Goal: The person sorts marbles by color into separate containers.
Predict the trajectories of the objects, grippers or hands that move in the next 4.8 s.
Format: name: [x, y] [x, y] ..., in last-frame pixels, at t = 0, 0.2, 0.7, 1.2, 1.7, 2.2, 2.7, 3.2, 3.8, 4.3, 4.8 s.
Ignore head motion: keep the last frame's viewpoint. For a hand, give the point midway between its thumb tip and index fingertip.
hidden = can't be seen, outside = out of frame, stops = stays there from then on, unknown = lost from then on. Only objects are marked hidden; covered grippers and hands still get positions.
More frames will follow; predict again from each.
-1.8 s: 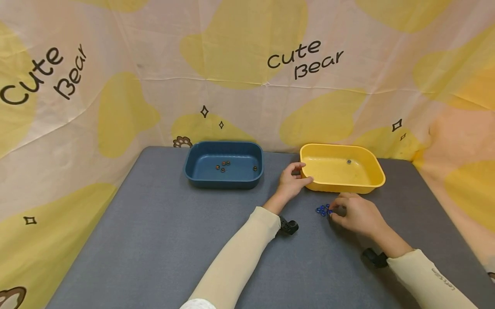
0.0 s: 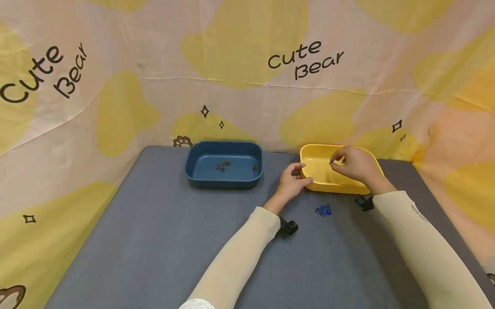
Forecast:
blue glass marble: [331, 163] [329, 164] [328, 170] stops
right hand: [330, 165] [328, 165] [327, 170] [327, 173] [325, 170] [329, 167] [335, 176] [336, 196] [330, 214] stops

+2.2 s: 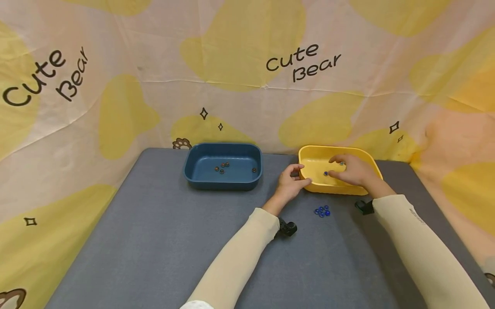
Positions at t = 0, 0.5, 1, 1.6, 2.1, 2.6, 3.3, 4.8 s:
blue glass marble: [327, 213] [327, 213] [327, 213] [327, 213] [328, 213] [327, 213] [331, 211] [338, 174]
right hand: [327, 168] [332, 177] [334, 196] [328, 214] [326, 214] [326, 214] [329, 214] [337, 175]

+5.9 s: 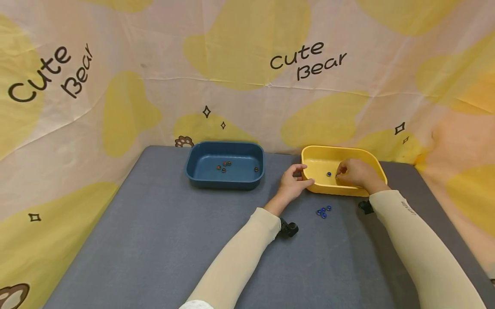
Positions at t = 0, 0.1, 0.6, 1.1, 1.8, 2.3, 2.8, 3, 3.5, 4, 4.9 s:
right hand: [336, 178] [335, 178] [335, 177] [336, 172] [339, 179] [340, 191] [335, 200] [331, 203] [326, 209] [327, 209] [330, 206]

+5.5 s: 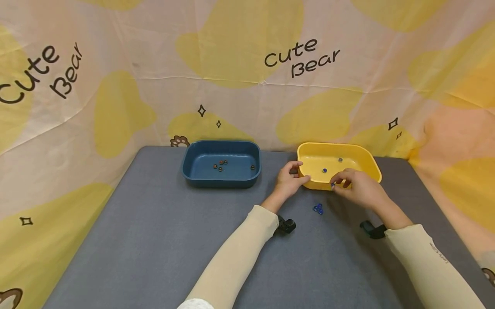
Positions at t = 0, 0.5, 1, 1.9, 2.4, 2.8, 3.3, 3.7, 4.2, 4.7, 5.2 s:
blue glass marble: [333, 185] [334, 171] [335, 166] [332, 168] [329, 170] [330, 170] hidden hidden hidden [346, 161] [346, 161]
right hand: [330, 187] [332, 174] [333, 168] [330, 170] [328, 171] [328, 171] [328, 166] [330, 161] [332, 167] [333, 180] [327, 202]

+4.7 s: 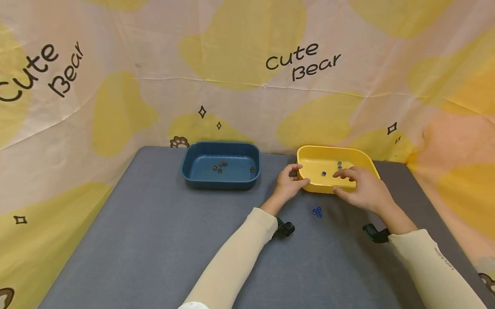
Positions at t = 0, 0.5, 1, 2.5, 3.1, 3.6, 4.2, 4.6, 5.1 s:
blue glass marble: [319, 215] [319, 215] [319, 215] [320, 213] [326, 195] [328, 177] [331, 171] [331, 174] [331, 176]
right hand: [332, 184] [326, 205] [321, 216] [320, 214] [325, 198] [328, 180] [330, 172] [329, 176] [329, 177]

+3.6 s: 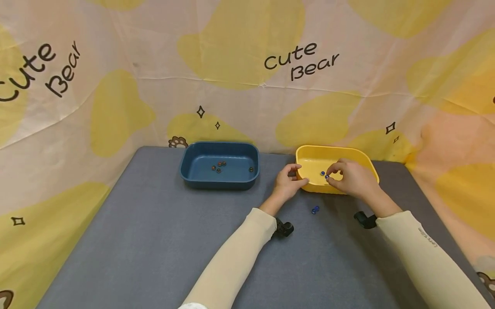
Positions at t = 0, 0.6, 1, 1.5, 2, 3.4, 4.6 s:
right hand: [327, 180] [329, 172] [328, 175] [327, 177] [327, 177] [328, 194] [316, 210]

